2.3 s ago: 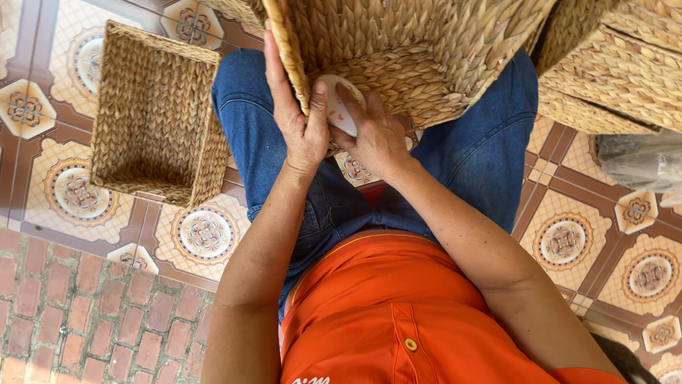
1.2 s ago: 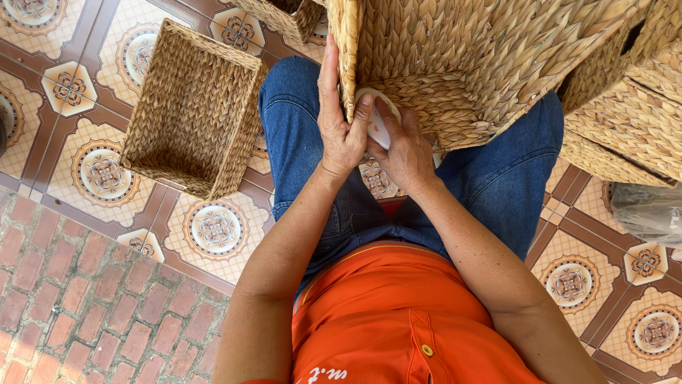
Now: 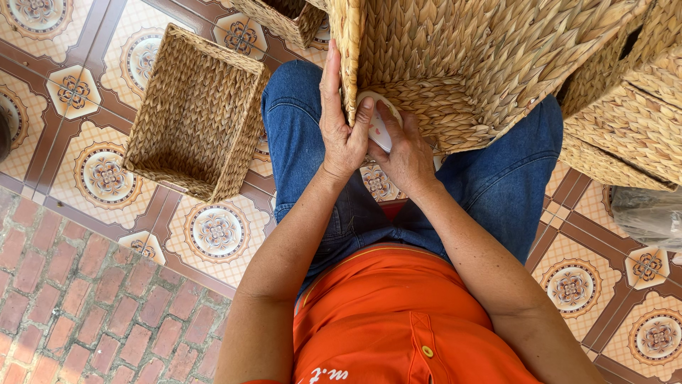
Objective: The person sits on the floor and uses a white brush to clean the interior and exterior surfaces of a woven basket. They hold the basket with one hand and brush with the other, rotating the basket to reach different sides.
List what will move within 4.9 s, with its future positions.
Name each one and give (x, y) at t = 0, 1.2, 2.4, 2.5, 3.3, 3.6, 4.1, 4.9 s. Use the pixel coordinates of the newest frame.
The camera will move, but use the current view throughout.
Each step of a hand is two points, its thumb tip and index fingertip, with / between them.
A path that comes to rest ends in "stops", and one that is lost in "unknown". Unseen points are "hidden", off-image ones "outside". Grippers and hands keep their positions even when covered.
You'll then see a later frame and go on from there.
white oval brush: (378, 121) (379, 121) (382, 121) (382, 122) (393, 115) (436, 87) (373, 98) (424, 107)
woven basket with white tag: (458, 61) (462, 63) (467, 64) (467, 65) (454, 76) (454, 75) (454, 68) (448, 67)
right hand: (366, 145)/(382, 103) (367, 147)/(384, 104) (368, 147)/(386, 104) (368, 146)/(387, 104) (388, 140)/(406, 97) (417, 110)/(443, 72) (368, 123)/(385, 78) (409, 135)/(435, 89)

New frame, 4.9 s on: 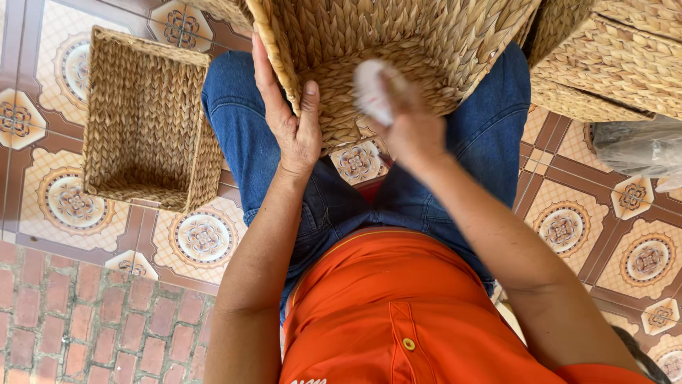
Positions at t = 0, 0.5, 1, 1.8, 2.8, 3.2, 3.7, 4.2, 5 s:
white oval brush: (376, 92) (341, 107) (373, 70) (348, 105) (395, 117) (341, 146) (377, 116) (400, 63) (383, 78)
woven basket with white tag: (386, 48) (394, 43) (388, 56) (394, 53) (394, 42) (403, 45) (386, 59) (387, 50) (391, 53)
left hand: (313, 80)/(258, 47) (316, 77)/(260, 45) (316, 87)/(260, 54) (319, 80)/(264, 45) (323, 85)/(279, 43) (321, 87)/(277, 46) (313, 83)/(260, 50) stops
right hand: (368, 122)/(383, 72) (339, 136)/(350, 89) (359, 95)/(381, 53) (346, 135)/(356, 88) (384, 143)/(400, 100) (337, 169)/(344, 121) (370, 143)/(382, 96) (387, 90)/(407, 49) (370, 105)/(389, 64)

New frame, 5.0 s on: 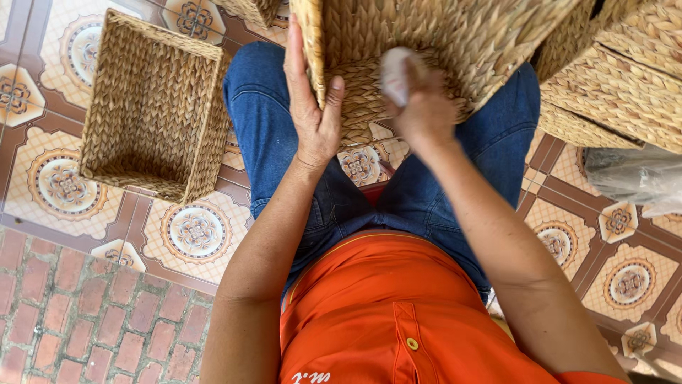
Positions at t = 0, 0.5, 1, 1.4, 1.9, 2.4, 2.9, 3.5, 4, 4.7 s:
white oval brush: (402, 76) (433, 85) (385, 80) (346, 80) (407, 70) (434, 85) (391, 106) (467, 98) (508, 117) (505, 114)
woven basket with white tag: (421, 51) (419, 48) (415, 46) (420, 47) (415, 47) (413, 40) (441, 5) (432, 6) (367, 6) (65, 56)
left hand: (340, 74)/(289, 34) (337, 73)/(286, 33) (333, 69)/(283, 31) (337, 69)/(286, 29) (335, 71)/(282, 29) (329, 70)/(279, 34) (346, 72)/(301, 26) (336, 74)/(312, 33) (300, 67)/(263, 21) (54, 116)/outside
right hand: (387, 101)/(410, 62) (417, 111)/(442, 65) (376, 109)/(388, 64) (346, 106)/(360, 57) (388, 99)/(410, 54) (412, 115)/(436, 70) (384, 137)/(399, 91) (488, 120)/(469, 91) (530, 139)/(493, 109) (531, 141)/(500, 109)

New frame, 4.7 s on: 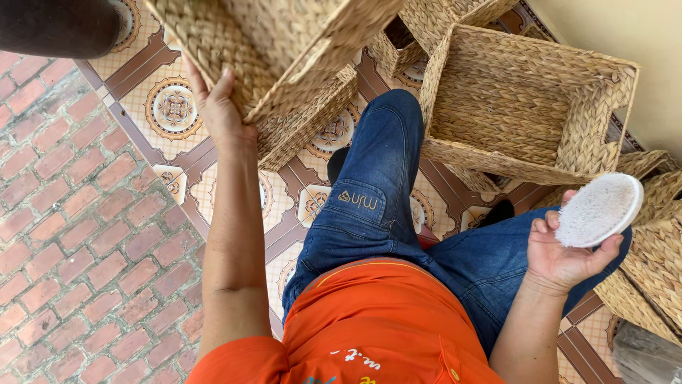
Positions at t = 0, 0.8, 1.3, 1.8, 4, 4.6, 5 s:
white oval brush: (599, 210) (596, 197) (606, 185) (602, 180) (602, 199) (605, 202) (615, 202)
woven basket with white tag: (272, 37) (249, 61) (244, 77) stops
woven basket with handle slots: (448, 15) (448, 15) (448, 15) outside outside (668, 155) (635, 146)
left hand: (233, 74)/(187, 50) (239, 129)/(209, 113) (312, 53)/(301, 23) (453, 24)/outside outside (530, 51)/(517, 49) (494, 45)/(490, 55)
right hand: (620, 243)/(594, 204) (621, 223)/(592, 186) (634, 209)/(605, 178) (630, 200)/(601, 179) (623, 220)/(602, 195) (611, 216)/(618, 195) (616, 215)/(634, 199)

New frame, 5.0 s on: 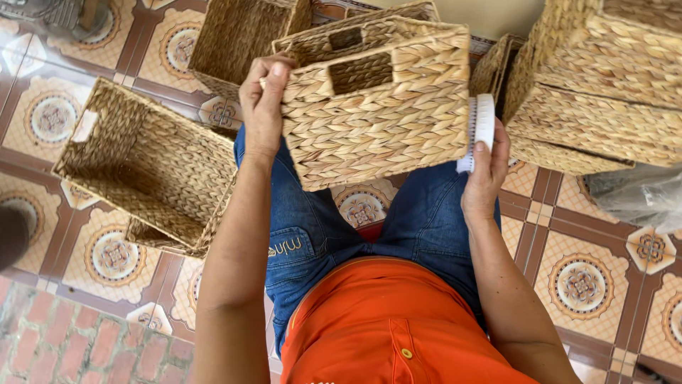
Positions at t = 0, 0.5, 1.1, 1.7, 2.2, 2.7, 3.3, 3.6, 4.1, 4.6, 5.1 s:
white oval brush: (477, 132) (509, 114) (438, 105) (453, 82) (289, 142) (417, 120) (460, 124) (331, 180) (459, 121) (385, 131) (344, 127)
woven basket with handle slots: (373, 105) (361, 100) (349, 106) (351, 107) (352, 108) (349, 109) (356, 108) (356, 104) (356, 104) (358, 103) (357, 99)
left hand: (279, 67)/(292, 72) (253, 86)/(271, 68) (254, 95)/(266, 91) (261, 94)/(273, 94) (244, 95)/(278, 93) (250, 95)/(269, 97) (253, 96)/(272, 95) (252, 91)/(269, 89) (255, 94)/(271, 92) stops
right hand: (481, 144)/(492, 122) (494, 132)/(534, 110) (424, 128)/(454, 88) (433, 111)/(474, 68) (283, 176)/(300, 127) (393, 150)/(434, 117) (431, 151)/(474, 120) (330, 204)/(339, 170) (434, 153)/(478, 117) (374, 157)/(399, 122) (335, 159)/(355, 118)

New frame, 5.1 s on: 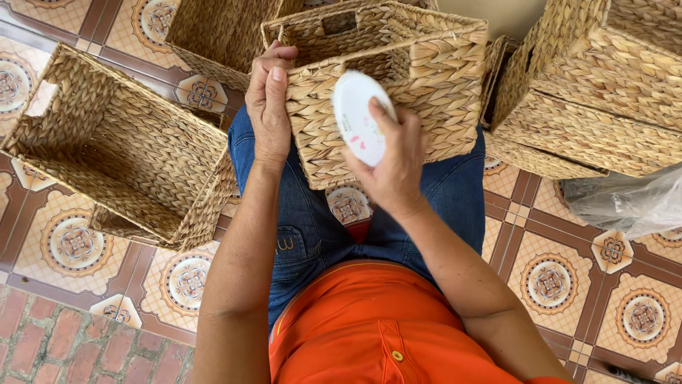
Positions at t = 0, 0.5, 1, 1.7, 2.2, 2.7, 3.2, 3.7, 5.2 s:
white oval brush: (363, 117) (407, 97) (455, 109) (410, 146) (338, 170) (471, 130) (423, 118) (392, 109) (314, 131)
woven basket with handle slots: (380, 90) (370, 91) (375, 103) (381, 109) (380, 95) (378, 95) (382, 92) (385, 92) (375, 100)
left hand: (279, 69)/(294, 74) (265, 70)/(289, 69) (280, 76)/(303, 74) (280, 78)/(302, 78) (264, 76)/(292, 71) (267, 77)/(293, 74) (269, 71)/(294, 69) (274, 68)/(298, 68) (262, 78)/(289, 77)
right hand: (347, 149)/(380, 109) (376, 123)/(430, 89) (427, 139)/(474, 110) (389, 167)/(429, 144) (330, 199)/(351, 163) (438, 150)/(491, 127) (403, 143)/(447, 112) (371, 143)/(413, 101) (308, 163)/(330, 121)

